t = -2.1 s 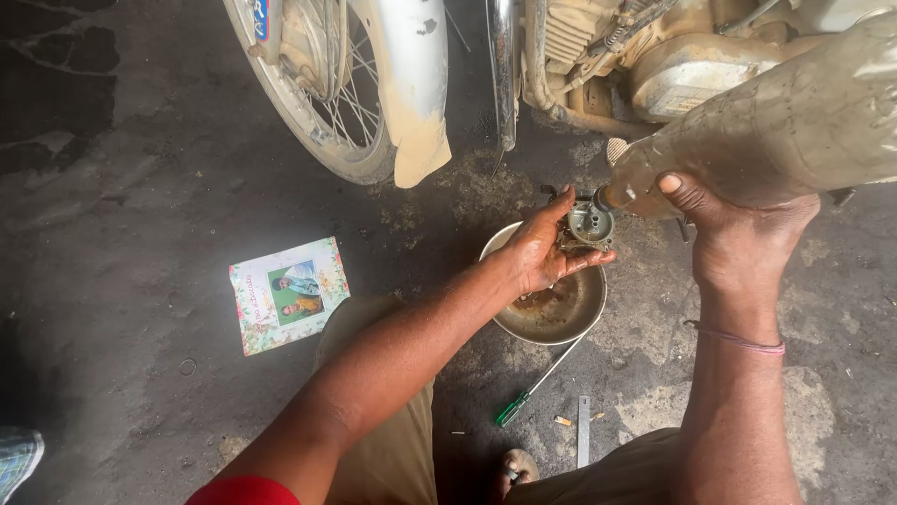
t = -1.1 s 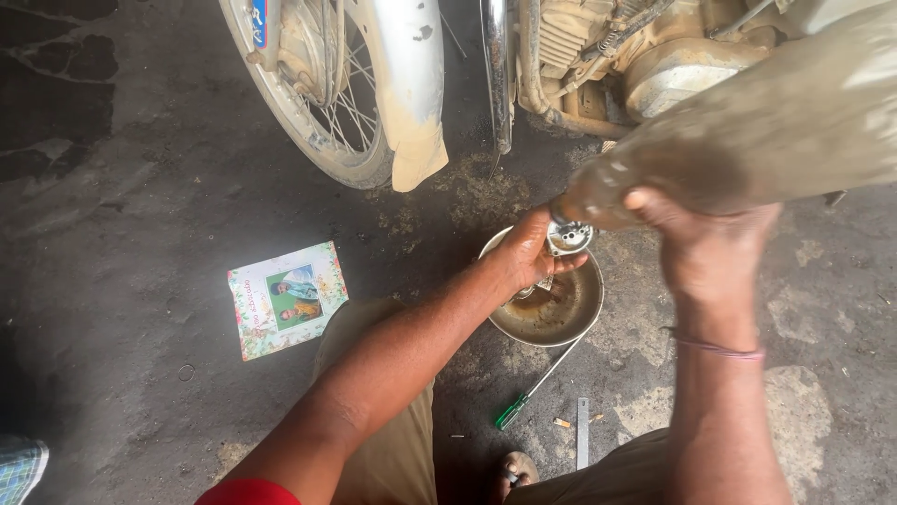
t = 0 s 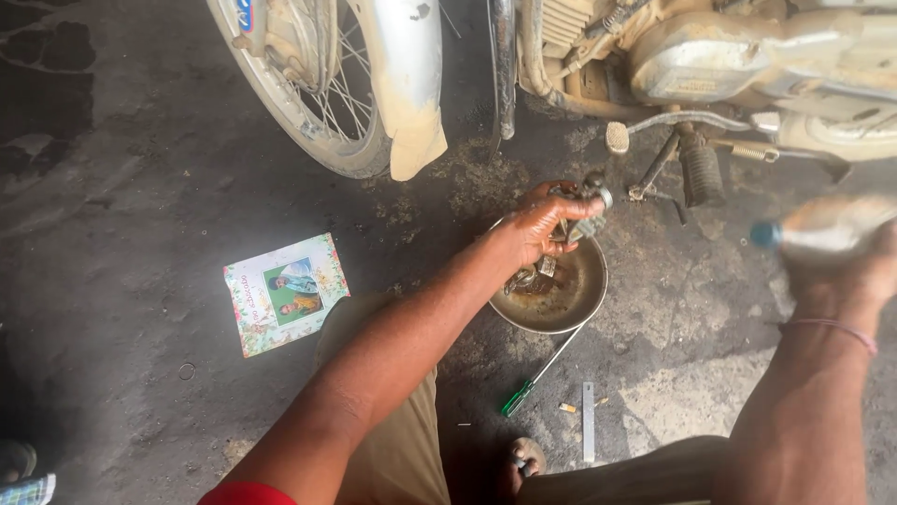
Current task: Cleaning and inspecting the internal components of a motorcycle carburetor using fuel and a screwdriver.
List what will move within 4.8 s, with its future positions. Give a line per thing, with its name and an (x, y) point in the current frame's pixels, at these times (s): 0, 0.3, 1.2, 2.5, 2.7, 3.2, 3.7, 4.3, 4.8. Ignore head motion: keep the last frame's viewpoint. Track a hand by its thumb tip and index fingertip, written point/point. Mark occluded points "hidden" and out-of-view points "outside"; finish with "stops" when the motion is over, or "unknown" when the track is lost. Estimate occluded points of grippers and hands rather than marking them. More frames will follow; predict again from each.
metal carburetor body: (584, 210) (597, 224) (618, 201) (609, 221) (611, 223) (598, 221) (602, 226) (620, 234) (614, 232)
plastic fuel bottle with blue cap: (834, 229) (704, 325) (650, 303) stops
flat steel ruler: (589, 422) (589, 422) hidden (789, 226) (721, 240) (661, 240) (679, 206) (744, 194) (698, 237)
left hand: (600, 207)/(588, 194) (602, 192)/(603, 215) (621, 192)/(626, 197) (621, 198)/(627, 205) (601, 177)/(623, 189) (584, 170)/(601, 191) (580, 178)/(585, 196) (603, 185)/(623, 202) (608, 191)/(626, 199)
right hand: (890, 197)/(848, 197) (705, 325)/(680, 330) (650, 321)/(661, 303) (693, 206)/(687, 201) (650, 224)/(645, 206) (612, 214)/(615, 201) (623, 210)/(631, 206) (659, 198)/(661, 192) (637, 202)/(640, 201)

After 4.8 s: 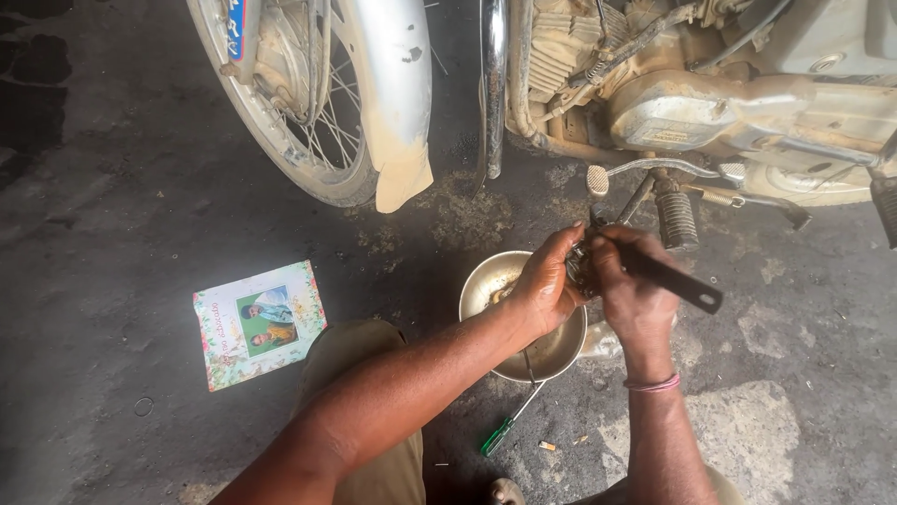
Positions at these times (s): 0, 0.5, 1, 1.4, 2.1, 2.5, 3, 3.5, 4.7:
metal carburetor body: (583, 265) (581, 264) (580, 264) (581, 271) (586, 271) (583, 271) (581, 260) (577, 244) (598, 251)
flat steel ruler: (659, 274) (656, 276) (642, 278) (642, 276) (653, 277) (651, 275) (658, 281) (638, 267) (665, 247)
left hand: (578, 227)/(595, 235) (573, 226)/(592, 235) (561, 226)/(595, 244) (562, 226)/(595, 250) (565, 231)/(596, 253) (570, 231)/(601, 250) (582, 225)/(581, 239) (568, 227)/(583, 235) (584, 230)/(589, 231)
right hand: (604, 239)/(607, 237) (598, 243)/(602, 236) (590, 246)/(596, 239) (588, 253)/(590, 246) (600, 253)/(599, 248) (593, 253)/(596, 246) (608, 250)/(613, 241) (593, 251)/(601, 238) (609, 255)/(609, 242)

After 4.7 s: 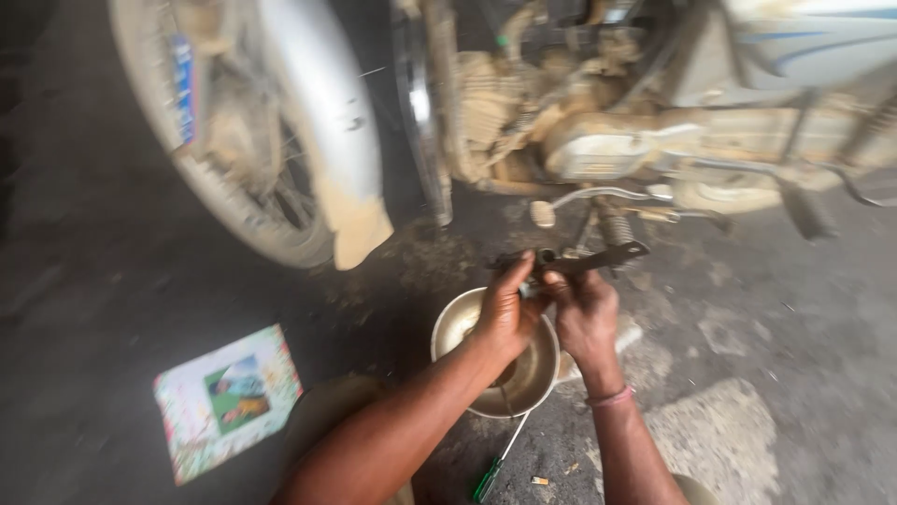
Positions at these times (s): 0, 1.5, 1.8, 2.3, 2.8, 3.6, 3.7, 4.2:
metal carburetor body: (540, 274) (518, 268) (516, 267) (508, 260) (516, 263) (536, 256) (555, 246) (588, 244)
flat steel ruler: (596, 261) (601, 264) (593, 267) (588, 273) (593, 276) (638, 268) (661, 266) (650, 302)
left hand: (523, 256)/(529, 256) (498, 252)/(532, 243) (499, 251)/(530, 244) (483, 235)/(517, 243) (494, 242)/(523, 245) (524, 231)/(531, 236) (544, 215)/(555, 224) (580, 219)/(576, 224)
right hand: (549, 275)/(547, 263) (548, 271)/(563, 262) (542, 272)/(551, 266) (533, 272)/(543, 268) (538, 271)/(546, 268) (570, 271)/(571, 258) (588, 260)/(588, 247) (604, 290)/(595, 281)

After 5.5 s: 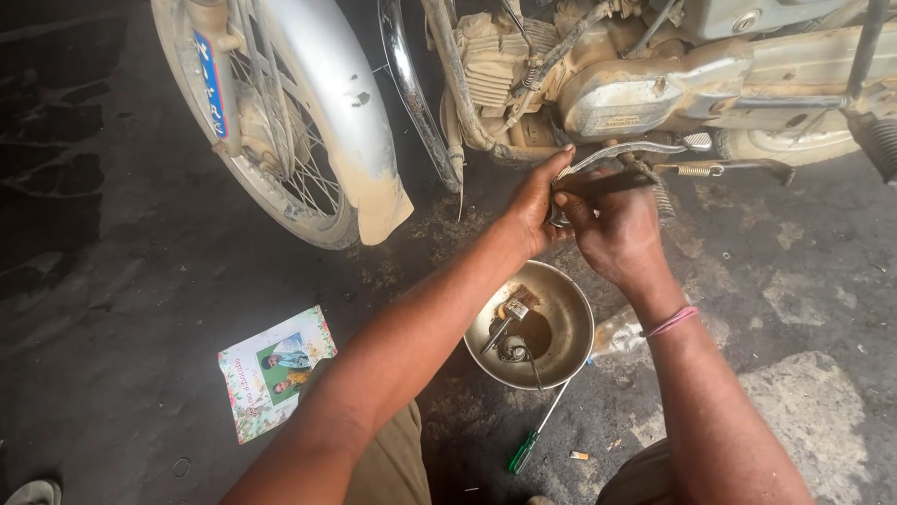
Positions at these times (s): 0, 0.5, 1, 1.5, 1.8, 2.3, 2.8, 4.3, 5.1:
metal carburetor body: (561, 206) (564, 188) (551, 209) (554, 212) (556, 205) (547, 202) (566, 199) (559, 207) (560, 212)
flat steel ruler: (603, 185) (639, 161) (608, 184) (610, 188) (603, 190) (621, 195) (667, 170) (638, 162) (650, 168)
left hand: (567, 147)/(585, 173) (571, 129)/(594, 164) (548, 157)/(567, 197) (549, 159)/(571, 204) (548, 166)/(570, 189) (533, 168)/(550, 184) (542, 171)/(566, 176) (561, 174)/(576, 193) (564, 179)/(578, 200)
right hand: (559, 195)/(561, 188) (581, 171)/(579, 162) (563, 194)/(562, 186) (566, 204)/(565, 201) (564, 208)/(562, 200) (558, 207)/(556, 196) (596, 182)/(600, 165) (584, 180)/(584, 183) (593, 188)/(593, 189)

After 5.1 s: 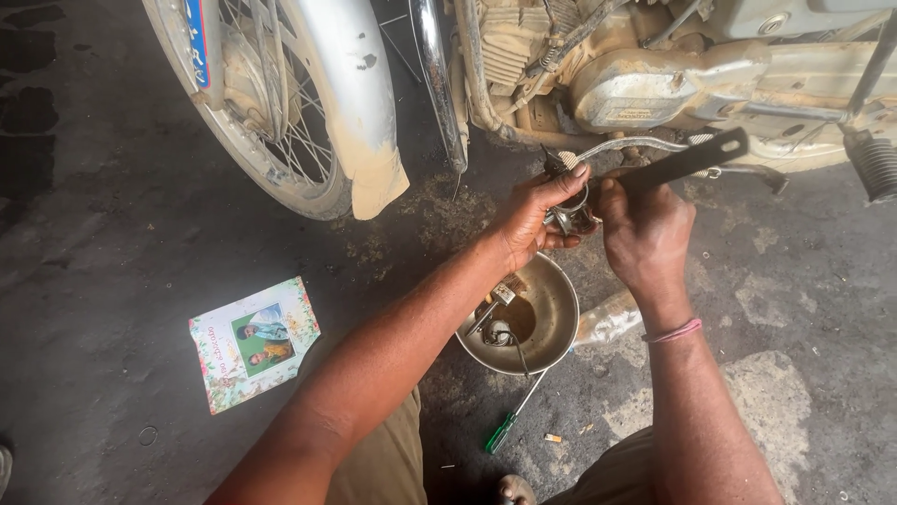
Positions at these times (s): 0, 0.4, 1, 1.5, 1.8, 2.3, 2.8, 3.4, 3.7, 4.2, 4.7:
metal carburetor body: (570, 202) (575, 200) (576, 204) (580, 203) (567, 192) (574, 190) (560, 193) (566, 191) (560, 193) (559, 184) (566, 206)
flat steel ruler: (673, 166) (692, 169) (676, 162) (685, 161) (716, 169) (705, 183) (659, 178) (680, 168) (664, 171) (691, 170) (646, 188)
left hand: (580, 168)/(589, 191) (580, 168)/(589, 183) (585, 171)/(594, 183) (581, 166)/(590, 184) (553, 142)/(590, 174) (585, 205)/(591, 194) (576, 209)/(583, 198) (576, 203)/(581, 200) (576, 199)/(585, 195) (550, 152)/(567, 168) (565, 170)/(576, 198)
right hand: (611, 180)/(609, 181) (622, 177)/(623, 173) (620, 180)/(622, 177) (616, 182)/(617, 182) (632, 174)/(625, 174) (630, 171)/(625, 171) (608, 176)/(605, 169) (633, 173)/(626, 170) (613, 188)/(614, 186) (611, 191)/(602, 187) (589, 196)/(585, 184)

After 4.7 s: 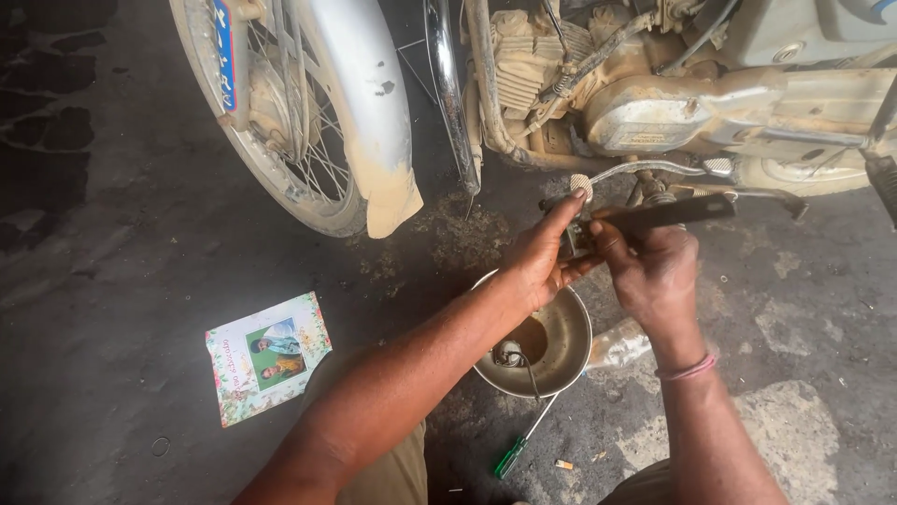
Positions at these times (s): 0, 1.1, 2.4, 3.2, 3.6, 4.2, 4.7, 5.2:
metal carburetor body: (577, 231) (569, 216) (565, 207) (585, 219) (600, 236) (582, 230) (587, 221) (573, 216)
flat steel ruler: (659, 216) (673, 213) (655, 215) (697, 227) (739, 210) (707, 252) (697, 260) (675, 258)
left hand: (577, 197)/(588, 223) (584, 195)/(581, 203) (587, 213)/(572, 184) (590, 215)/(603, 220) (602, 232)/(620, 233) (611, 248)/(614, 226) (589, 214)/(600, 211) (582, 203)/(595, 213)
right hand: (601, 222)/(597, 211) (604, 227)/(602, 219) (613, 226)/(612, 222) (627, 226)/(626, 215) (647, 222)/(645, 209) (635, 223)/(634, 203) (631, 216)/(634, 199) (605, 224)/(604, 209)

